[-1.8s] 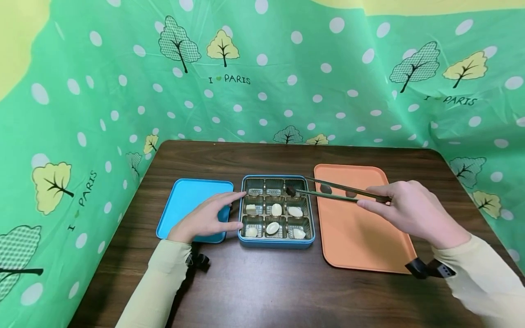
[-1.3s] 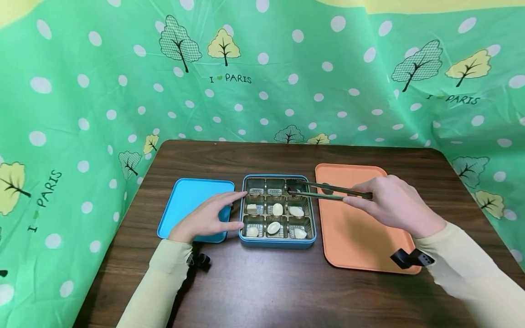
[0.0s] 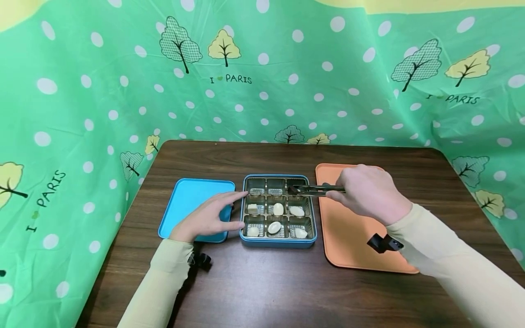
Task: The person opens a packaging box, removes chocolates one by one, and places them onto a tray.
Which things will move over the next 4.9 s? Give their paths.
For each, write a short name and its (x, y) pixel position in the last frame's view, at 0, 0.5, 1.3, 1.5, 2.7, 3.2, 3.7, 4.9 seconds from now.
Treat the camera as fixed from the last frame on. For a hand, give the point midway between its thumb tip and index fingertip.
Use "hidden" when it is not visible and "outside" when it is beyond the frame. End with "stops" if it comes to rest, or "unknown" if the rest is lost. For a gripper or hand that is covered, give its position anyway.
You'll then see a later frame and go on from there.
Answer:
metal tongs: (318, 190) (318, 191) (327, 193) (328, 193) (358, 185) (381, 188) (404, 199) (411, 199)
square dark chocolate: (293, 190) (294, 191) (295, 192) (297, 192) (319, 179) (342, 182) (364, 188) (375, 192)
right hand: (345, 201) (344, 203) (350, 204) (353, 204) (381, 193) (405, 198) (429, 208) (443, 210)

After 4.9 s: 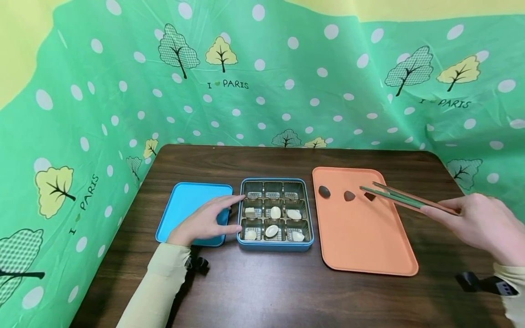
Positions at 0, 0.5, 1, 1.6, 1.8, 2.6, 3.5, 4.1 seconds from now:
metal tongs: (406, 200) (387, 194) (343, 196) (299, 205) (292, 206) (284, 206) (275, 207) (275, 208)
right hand: (437, 211) (414, 204) (370, 202) (325, 210) (321, 207) (311, 209) (303, 215) (302, 217)

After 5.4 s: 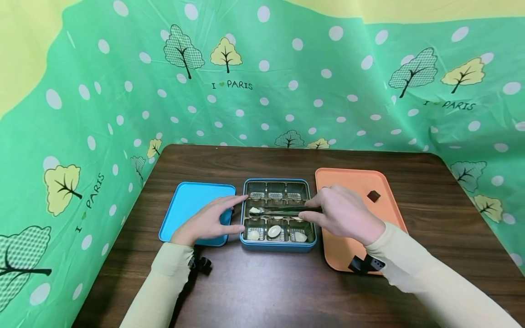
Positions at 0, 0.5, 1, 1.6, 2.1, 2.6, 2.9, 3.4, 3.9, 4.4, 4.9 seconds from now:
metal tongs: (287, 210) (290, 210) (306, 204) (338, 201) (361, 204) (373, 215) (373, 219) (375, 220) (368, 211) (345, 209) (324, 208)
square white chocolate: (254, 210) (254, 208) (265, 199) (294, 192) (316, 193) (329, 203) (331, 210) stops
right hand: (309, 215) (312, 214) (327, 210) (362, 208) (388, 212) (398, 223) (397, 229) (401, 229) (397, 218) (372, 218) (350, 212)

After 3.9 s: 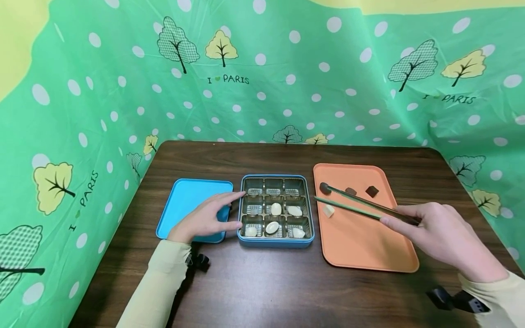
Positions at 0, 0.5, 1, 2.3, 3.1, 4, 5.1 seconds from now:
metal tongs: (366, 207) (343, 206) (322, 205) (298, 200) (291, 203) (297, 204) (305, 205)
right hand: (395, 214) (370, 214) (348, 208) (328, 207) (320, 206) (327, 215) (334, 215)

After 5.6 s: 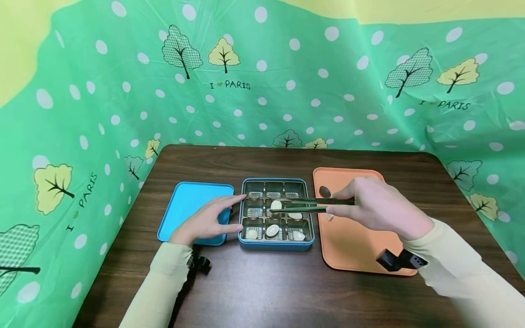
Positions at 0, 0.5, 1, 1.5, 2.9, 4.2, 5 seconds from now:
metal tongs: (312, 205) (326, 202) (350, 202) (378, 208) (398, 216) (340, 211) (327, 209)
round white chocolate: (276, 205) (286, 200) (306, 198) (331, 201) (352, 214) stops
right hand: (336, 215) (351, 209) (380, 207) (408, 213) (428, 222) (367, 215) (352, 219)

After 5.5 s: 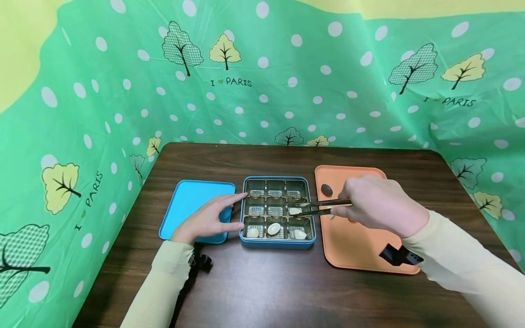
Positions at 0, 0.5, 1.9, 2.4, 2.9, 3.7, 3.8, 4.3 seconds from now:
metal tongs: (322, 208) (320, 208) (329, 212) (332, 213) (334, 214) (352, 211) (358, 212) (389, 210)
leaf-shaped white chocolate: (294, 211) (295, 212) (296, 210) (295, 208) (296, 207) (306, 202) (311, 200) (340, 196)
right hand: (347, 218) (342, 221) (352, 220) (356, 223) (358, 223) (380, 220) (387, 220) (420, 220)

